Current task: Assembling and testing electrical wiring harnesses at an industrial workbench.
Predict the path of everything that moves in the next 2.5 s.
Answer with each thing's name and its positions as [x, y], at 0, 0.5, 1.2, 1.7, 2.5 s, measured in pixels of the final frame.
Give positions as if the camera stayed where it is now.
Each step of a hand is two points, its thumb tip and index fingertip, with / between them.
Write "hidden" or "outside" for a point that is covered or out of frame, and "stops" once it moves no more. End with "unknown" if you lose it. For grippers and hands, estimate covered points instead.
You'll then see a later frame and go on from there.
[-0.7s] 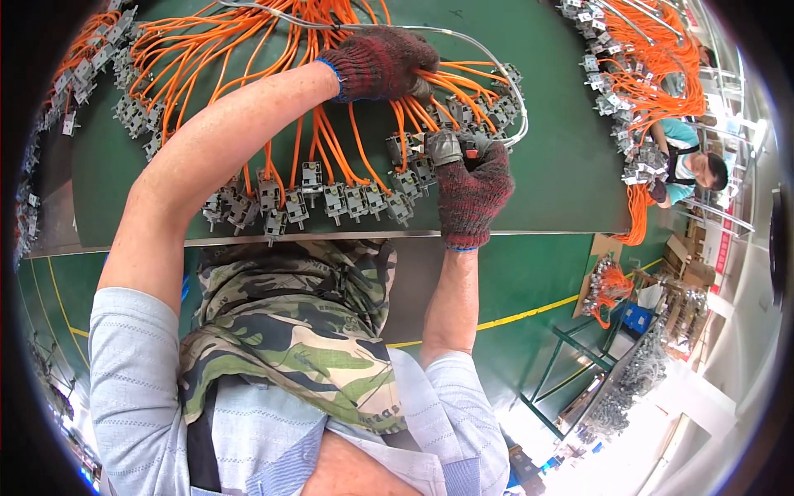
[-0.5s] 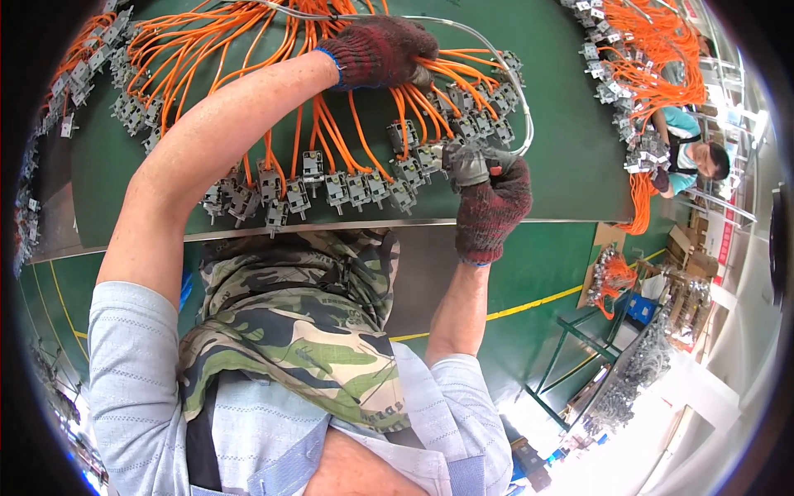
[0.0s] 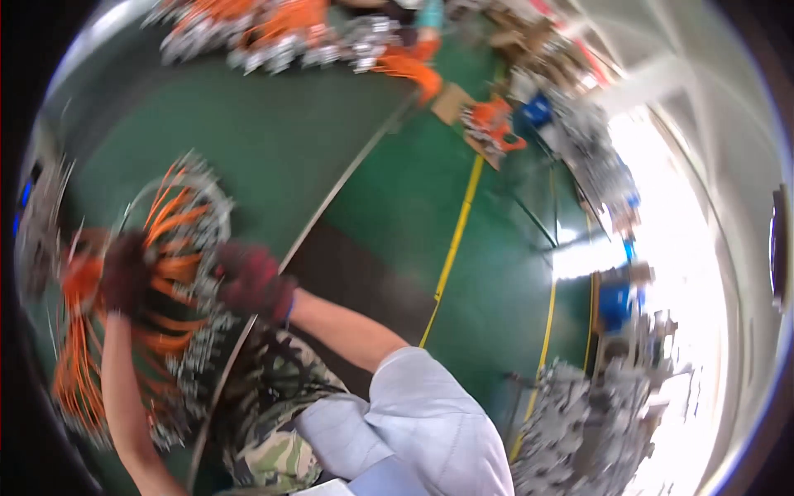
test probe with grey cable: [223, 263] [215, 261] [246, 277] [249, 278] [239, 201]
bundle of orange wires with metal connectors: [146, 312] [139, 285] [133, 328] [140, 326] [132, 303]
left hand: [153, 247]/[146, 233] [135, 275]/[125, 244] [213, 403]/[162, 368] [208, 407]/[178, 368] [232, 338]/[191, 300]
right hand: [217, 283]/[224, 267] [207, 281]/[207, 265] [236, 280]/[241, 263] [238, 282]/[242, 265] [228, 202]/[232, 192]

